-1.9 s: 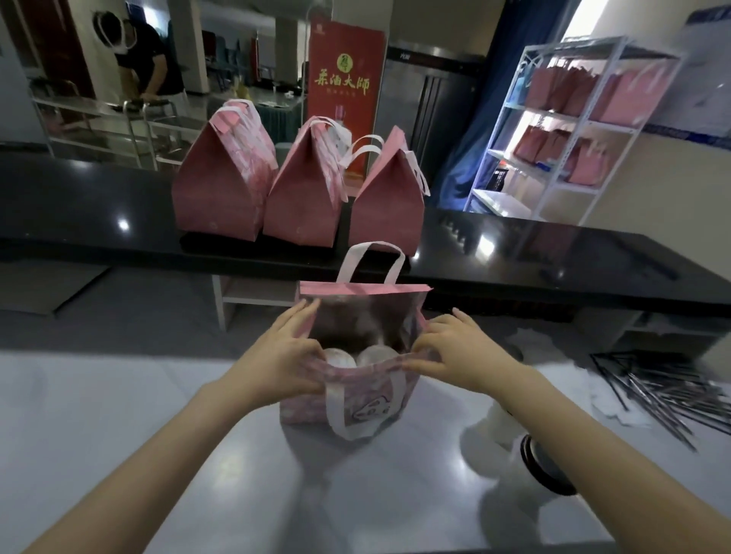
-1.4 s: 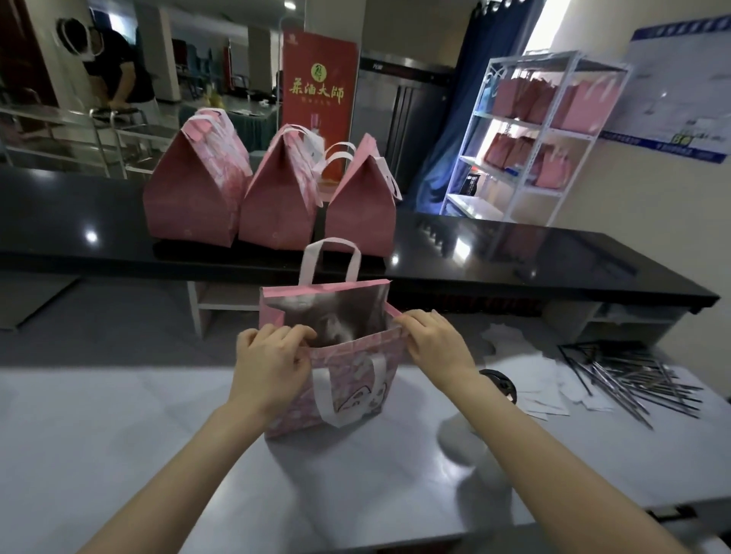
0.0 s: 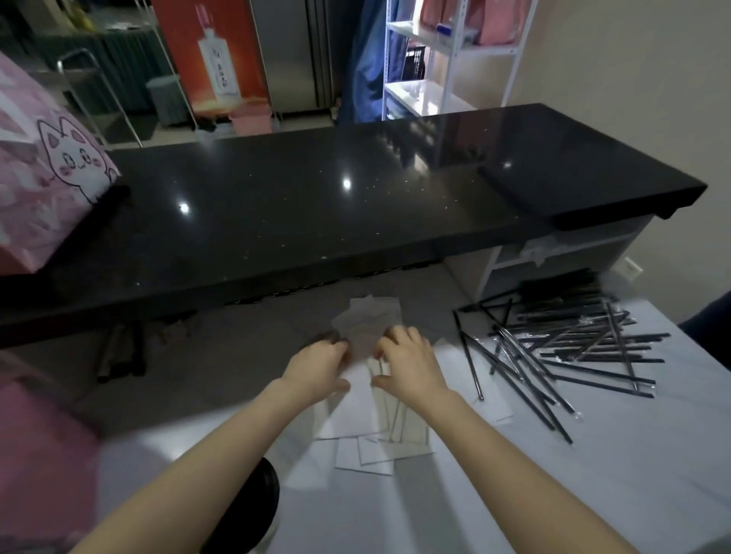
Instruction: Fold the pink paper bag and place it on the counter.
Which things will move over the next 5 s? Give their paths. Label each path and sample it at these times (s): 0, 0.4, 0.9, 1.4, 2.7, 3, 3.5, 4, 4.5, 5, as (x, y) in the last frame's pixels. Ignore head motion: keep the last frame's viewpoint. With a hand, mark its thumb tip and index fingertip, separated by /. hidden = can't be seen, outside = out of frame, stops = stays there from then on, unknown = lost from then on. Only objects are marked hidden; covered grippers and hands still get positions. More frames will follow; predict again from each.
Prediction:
pink paper bag with white handles: (40, 455) (40, 455) (40, 455) (40, 455) outside outside outside stops
white tissue: (354, 400) (367, 384) (373, 387) (355, 380) outside outside hidden hidden hidden hidden
left hand: (348, 382)/(343, 360) (353, 372)/(344, 374) (359, 372)/(351, 346) (338, 376)/(343, 358) outside outside outside (420, 474)/(417, 430) (507, 401)/(511, 380) (510, 352)/(525, 339)
right hand: (370, 376)/(377, 352) (386, 344)/(384, 344) (390, 359)/(384, 329) (368, 364)/(362, 330) outside outside outside/(14, 410) (551, 494)/(537, 457) (590, 433)/(590, 410) (544, 372)/(544, 359)

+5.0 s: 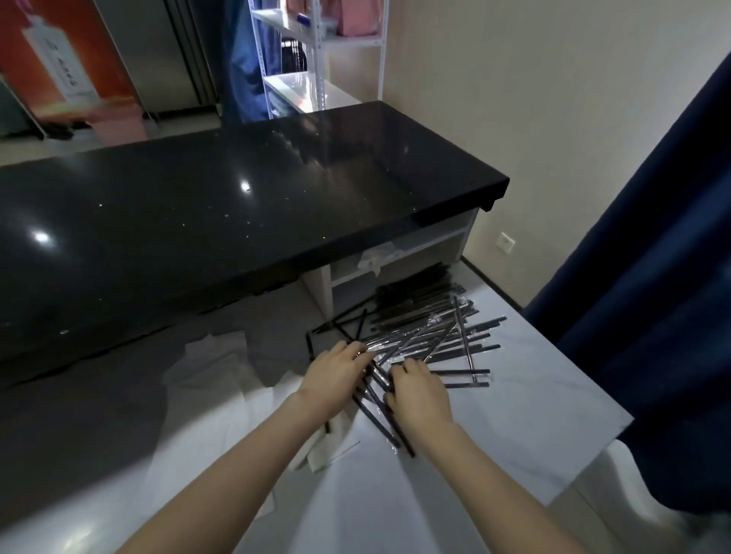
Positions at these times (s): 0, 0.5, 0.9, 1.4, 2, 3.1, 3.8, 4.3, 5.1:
black wrapped straw: (386, 394) (389, 378) (358, 408) outside hidden hidden hidden hidden hidden
left hand: (358, 370)/(373, 352) (368, 371)/(367, 370) (337, 404)/(337, 395) outside unknown
right hand: (388, 386)/(391, 370) (398, 382)/(397, 375) (378, 421)/(384, 416) outside unknown

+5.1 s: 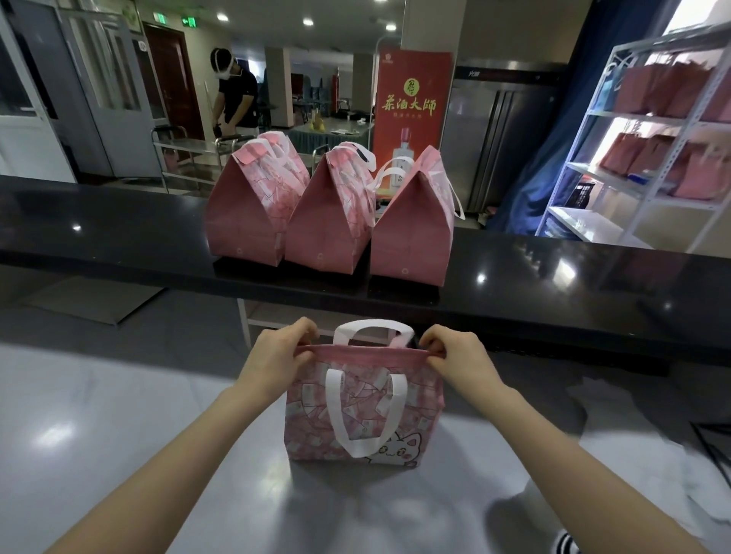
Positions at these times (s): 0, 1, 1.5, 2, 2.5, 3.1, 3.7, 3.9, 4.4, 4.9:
pink paper bag with white handles: (363, 403) (364, 404) (365, 402) (365, 404) (333, 413) (311, 441) (288, 458) (247, 442) (48, 336) (61, 232)
left hand: (314, 353)/(314, 341) (359, 357)/(352, 341) (342, 352)/(340, 341) (318, 352)/(319, 350) (268, 371)/(262, 376) (287, 461)/(278, 449) outside/(226, 491) outside/(172, 484) outside outside
right hand: (429, 359)/(421, 346) (382, 360)/(381, 353) (400, 354)/(391, 343) (418, 354)/(413, 349) (397, 349)/(395, 337) (329, 478)/(341, 436) (287, 547)/(325, 461) (250, 535)/(285, 446) (30, 411)/(61, 339) (39, 282)/(63, 215)

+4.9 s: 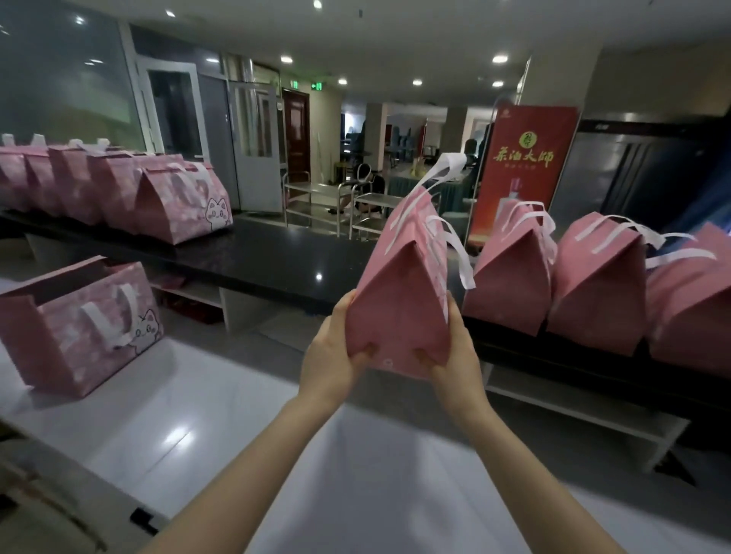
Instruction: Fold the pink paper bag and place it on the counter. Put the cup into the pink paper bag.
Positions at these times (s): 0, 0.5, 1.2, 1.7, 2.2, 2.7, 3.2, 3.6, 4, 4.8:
pink paper bag with white handles: (402, 295) (410, 272) (427, 259) (417, 257) stops
pink paper bag with white handles: (82, 326) (82, 326) (82, 326) (82, 326) (82, 326) (97, 332) (153, 341) (315, 400) (505, 505) (717, 531)
left hand: (376, 347)/(357, 288) (387, 298)/(377, 253) (389, 278)/(383, 243) (300, 299)/(304, 281) (90, 323)/(88, 318) (53, 313)/(50, 300) (81, 325)/(76, 323) (243, 406)/(247, 383) (450, 514)/(450, 482) (695, 492)/(680, 454)
right hand: (415, 346)/(448, 288) (420, 303)/(444, 255) (421, 285)/(440, 248) (362, 309)/(363, 287) (193, 308)/(181, 303) (99, 302)/(83, 272) (150, 314)/(144, 306) (329, 408)/(319, 396) outside outside

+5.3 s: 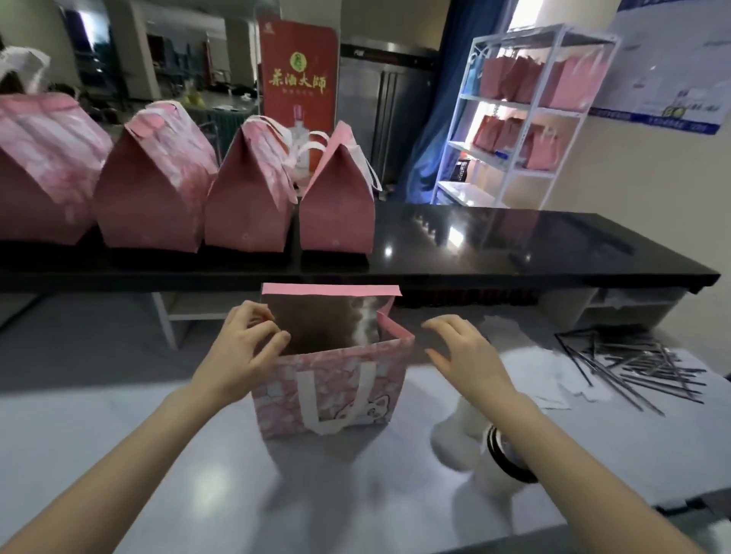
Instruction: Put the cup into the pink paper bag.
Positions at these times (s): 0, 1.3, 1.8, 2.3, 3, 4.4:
pink paper bag with white handles: (331, 366) (334, 373) (341, 383) (337, 381) (347, 383) (355, 381)
white cup with black lid: (471, 416) (427, 298) (336, 342) (300, 399) (300, 407) (346, 402)
left hand: (289, 335)/(285, 346) (314, 386)/(286, 301) (316, 400)/(301, 304) (305, 436)/(292, 320) (265, 425)/(285, 319) (377, 416)/(377, 331)
right hand: (429, 350)/(426, 324) (422, 328)/(405, 255) (338, 365)/(320, 296) (306, 426)/(286, 369) (320, 414)/(279, 380) (443, 409)/(433, 400)

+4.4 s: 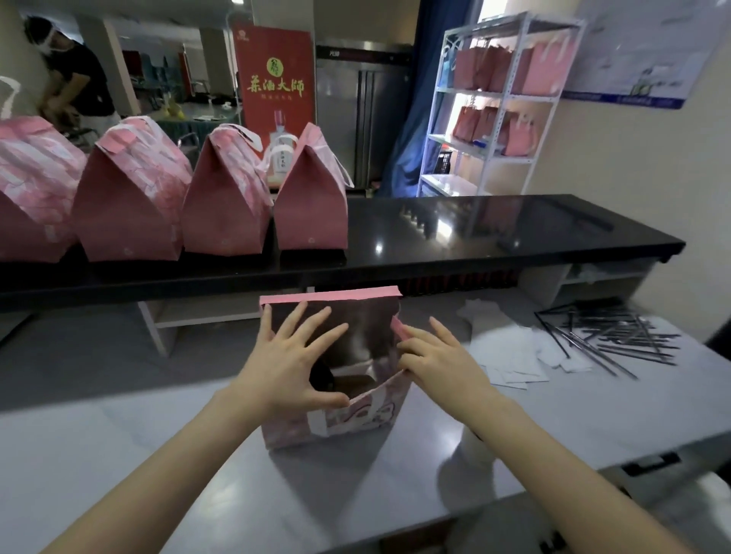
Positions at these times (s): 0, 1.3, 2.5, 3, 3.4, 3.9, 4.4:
pink paper bag with white handles: (340, 371) (354, 391) (352, 381) (349, 379) (343, 376) (333, 379) (345, 370)
white cup with black lid: (477, 445) (407, 324) (358, 383) (357, 384) (347, 375) (346, 366) hidden
left hand: (349, 395)/(347, 318) (368, 419)/(341, 319) (352, 435)/(326, 322) (347, 425)/(324, 317) (340, 410)/(320, 308) (322, 378)/(313, 314) (316, 354)/(318, 342)
right hand: (418, 386)/(406, 378) (413, 355)/(400, 278) (375, 399)/(352, 354) (370, 395)/(350, 359) (360, 384)/(342, 350) (345, 357)/(346, 332) (406, 332)/(400, 325)

